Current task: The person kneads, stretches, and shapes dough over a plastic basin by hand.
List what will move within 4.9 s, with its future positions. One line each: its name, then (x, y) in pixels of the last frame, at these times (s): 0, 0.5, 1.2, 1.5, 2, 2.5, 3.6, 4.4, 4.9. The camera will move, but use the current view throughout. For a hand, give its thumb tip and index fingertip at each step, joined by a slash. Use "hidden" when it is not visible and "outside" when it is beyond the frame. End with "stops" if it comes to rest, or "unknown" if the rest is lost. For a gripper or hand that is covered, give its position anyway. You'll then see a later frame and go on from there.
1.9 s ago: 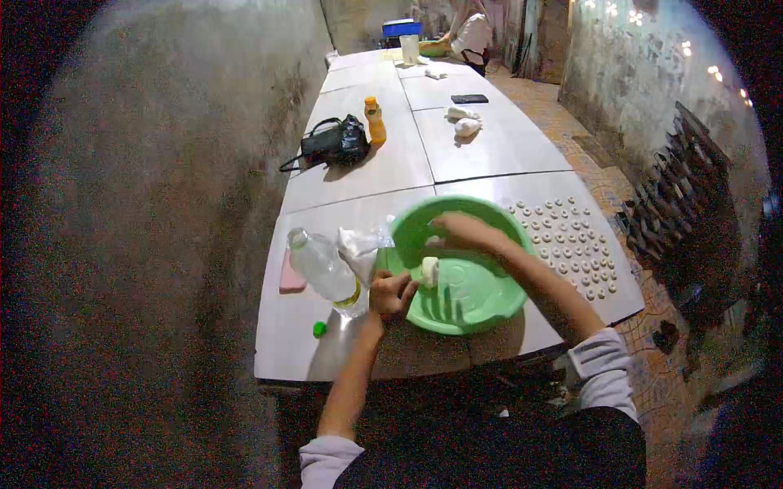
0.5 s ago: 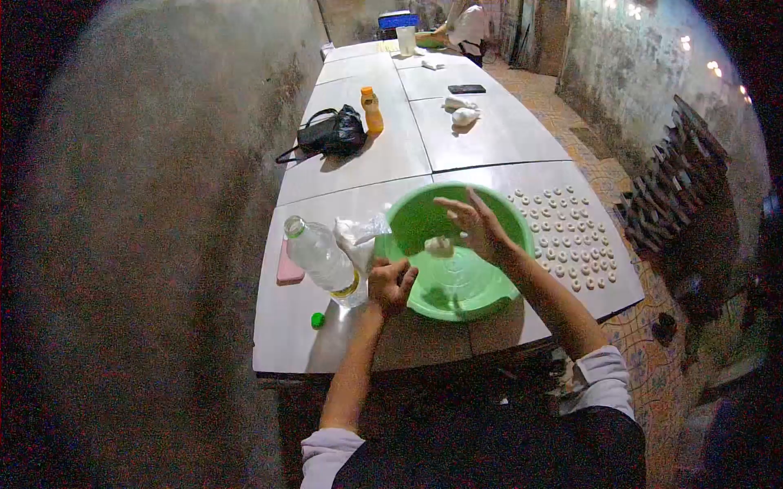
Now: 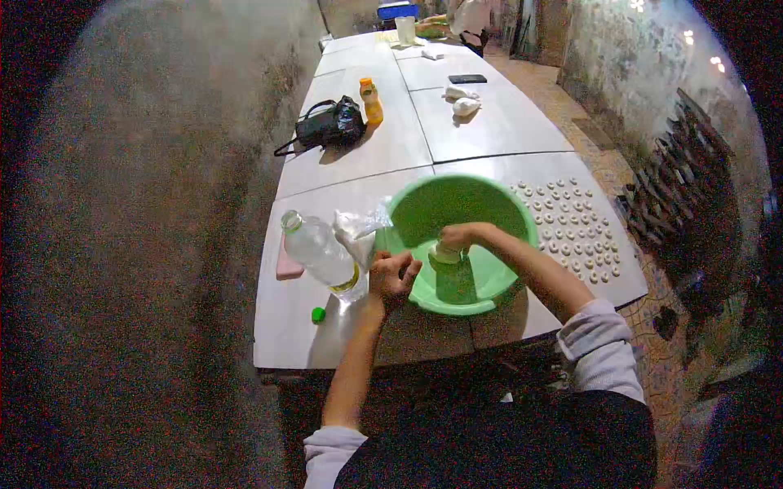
lump of pale dough: (445, 254) (434, 259) (441, 256) (444, 258) (444, 258) (444, 258) (462, 223) (450, 225) (446, 234)
left hand: (420, 259)/(409, 264) (421, 261)/(407, 265) (425, 262)/(409, 265) (425, 260)/(410, 264) (405, 240)/(406, 248) (458, 230)/(455, 225) (460, 224)/(457, 221) (445, 225)/(449, 220) (444, 234)/(441, 228)
right hand: (442, 245)/(443, 245) (428, 249)/(427, 253) (433, 242)/(430, 245) (439, 209)/(448, 220) (452, 200)/(437, 224) (491, 211)/(457, 232) (471, 228)/(469, 221) (458, 256)/(453, 232) (459, 247)/(459, 230)

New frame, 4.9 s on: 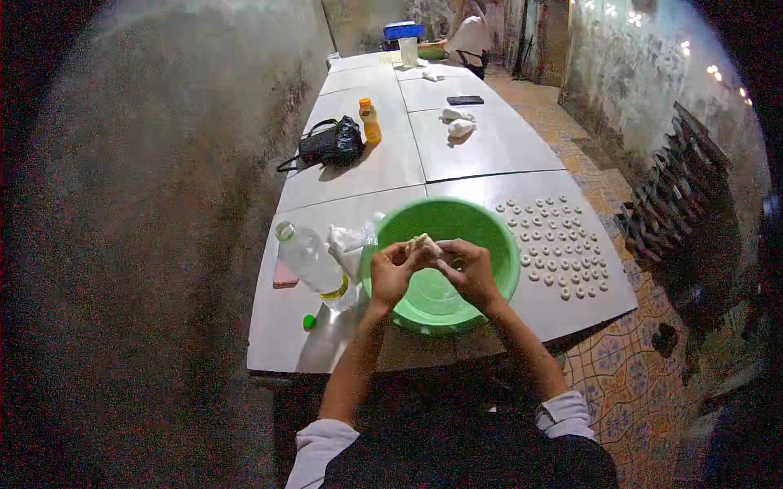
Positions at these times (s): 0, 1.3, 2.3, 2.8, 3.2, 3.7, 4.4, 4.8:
lump of pale dough: (423, 246) (427, 255) (434, 242) (422, 252) (423, 256) (382, 247) (441, 249) (453, 260)
left hand: (424, 247)/(422, 241) (428, 251)/(433, 249) (407, 244)/(411, 240) (415, 251)/(423, 244) (417, 254)/(420, 251) (373, 241)/(381, 238) (423, 251)/(435, 244) (402, 251)/(407, 244)
right hand: (437, 258)/(437, 242) (436, 267)/(434, 237) (451, 247)/(452, 229) (438, 261)/(437, 236) (440, 262)/(436, 245) (501, 229)/(496, 218) (437, 242)/(437, 224) (451, 263)/(454, 261)

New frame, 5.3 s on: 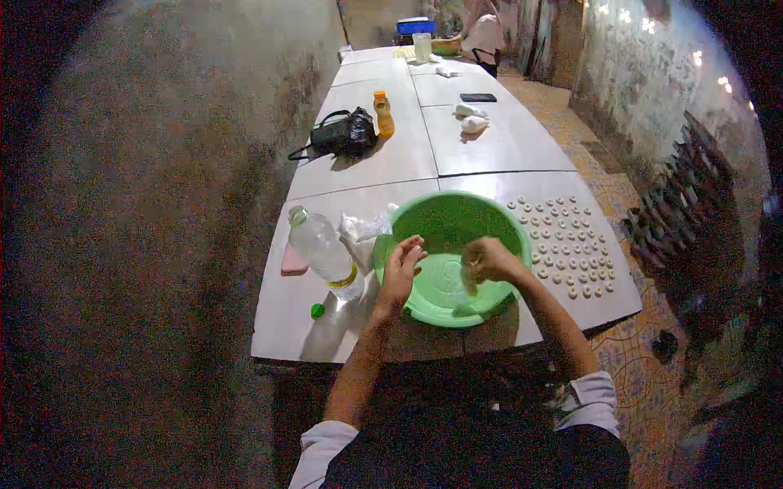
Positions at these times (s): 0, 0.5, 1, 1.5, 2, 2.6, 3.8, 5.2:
lump of pale dough: (471, 271) (490, 230) (472, 233) (436, 254) (447, 264) (440, 268) (441, 268) (456, 250)
left hand: (416, 243)/(419, 235) (425, 225)/(436, 231) (394, 230)/(453, 224) (404, 226)/(443, 221) (422, 241)/(460, 225) (406, 235)/(452, 235) (393, 229)/(455, 219) (461, 254)/(462, 243)
right hand: (468, 266)/(466, 256) (479, 223)/(479, 220) (468, 217)/(463, 220) (463, 219)/(437, 217) (413, 273)/(431, 208) (461, 214)/(459, 187) (460, 201)/(458, 183) (465, 255)/(471, 241)

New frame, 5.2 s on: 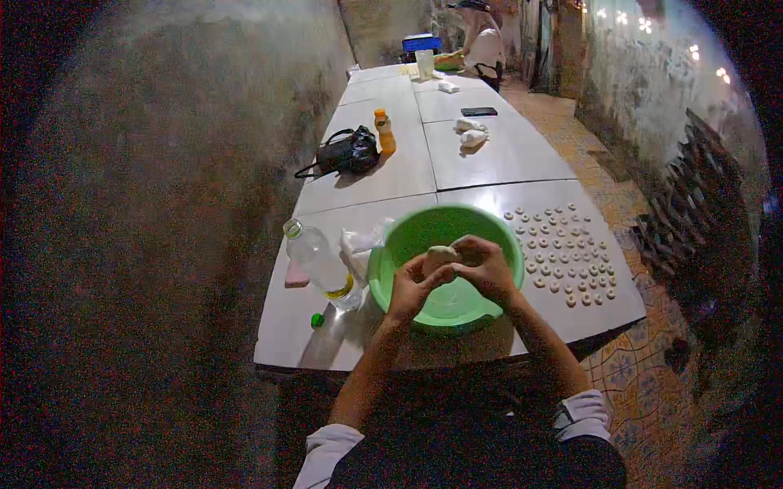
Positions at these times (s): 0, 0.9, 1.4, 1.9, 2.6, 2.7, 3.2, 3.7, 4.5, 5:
lump of pale dough: (440, 258) (446, 254) (439, 257) (437, 269) (440, 258) (436, 253) (414, 247) (418, 261) (411, 265) (409, 251)
left hand: (445, 261)/(447, 252) (427, 257)/(432, 253) (432, 257)/(434, 253) (442, 270)/(435, 259) (408, 261)/(415, 261) (414, 261)/(417, 257) (412, 251)/(415, 243) (415, 264)/(417, 252) (405, 267)/(406, 256) (400, 255)/(402, 245)
right hand: (450, 262)/(455, 249) (468, 246)/(463, 236) (454, 265)/(463, 242) (450, 273)/(447, 258) (474, 240)/(470, 239) (469, 237)/(464, 235) (435, 250)/(431, 236) (423, 261)/(426, 247) (418, 266)/(419, 254) unknown

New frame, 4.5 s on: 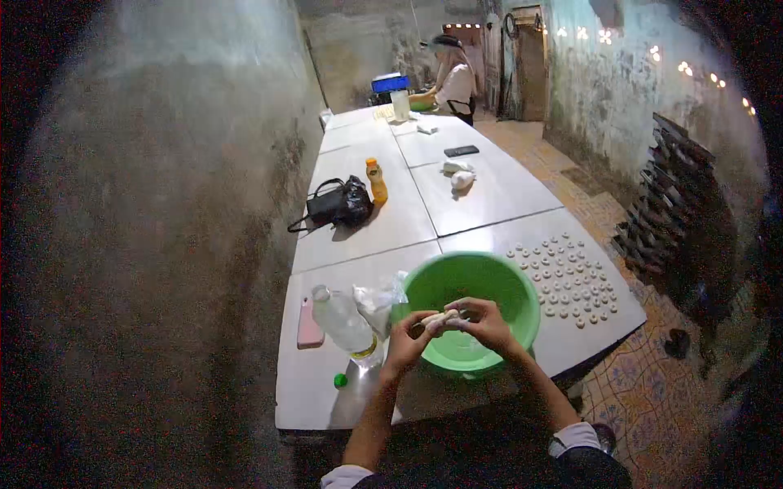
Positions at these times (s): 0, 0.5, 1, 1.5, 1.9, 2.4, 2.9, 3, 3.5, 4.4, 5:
lump of pale dough: (440, 318) (438, 305) (453, 303) (446, 307) (413, 319) (456, 307) (490, 281) (486, 282) (479, 322) (473, 321) (470, 322)
left hand: (438, 321)/(435, 310) (433, 310)/(431, 300) (443, 309)/(441, 299) (453, 312)/(443, 299) (411, 312)/(414, 310) (455, 309)/(450, 300) (416, 311)/(415, 300) (421, 314)/(419, 302) (429, 321)/(426, 314) (434, 328)/(428, 324) (422, 319)/(426, 329)

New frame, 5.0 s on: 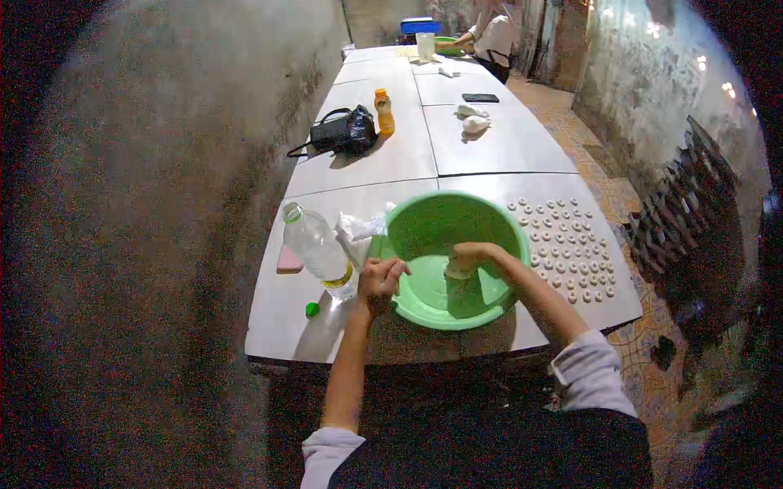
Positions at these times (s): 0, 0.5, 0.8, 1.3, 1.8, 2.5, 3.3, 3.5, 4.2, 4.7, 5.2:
lump of pale dough: (458, 270) (456, 271) (464, 250) (457, 252) (447, 255) (449, 261) (449, 258) (432, 244) (438, 271) (503, 228) (448, 263)
left hand: (399, 255)/(403, 267) (401, 256)/(404, 266) (403, 254)/(397, 250) (457, 255)/(455, 243) (422, 255)/(425, 248) (446, 254)/(454, 250) (426, 259)/(430, 255) (432, 251)/(432, 238) (430, 266)/(433, 263) (374, 254)/(381, 249) (433, 251)/(447, 249)
right hand: (454, 254)/(450, 254) (456, 267)/(457, 265) (461, 254)/(465, 243) (463, 255)/(461, 246) (471, 247)/(464, 240) (456, 275)/(449, 240) (474, 252)/(471, 236) (437, 289)/(441, 247) (455, 277)/(450, 258) (510, 222)/(504, 216) (446, 267)/(445, 248)

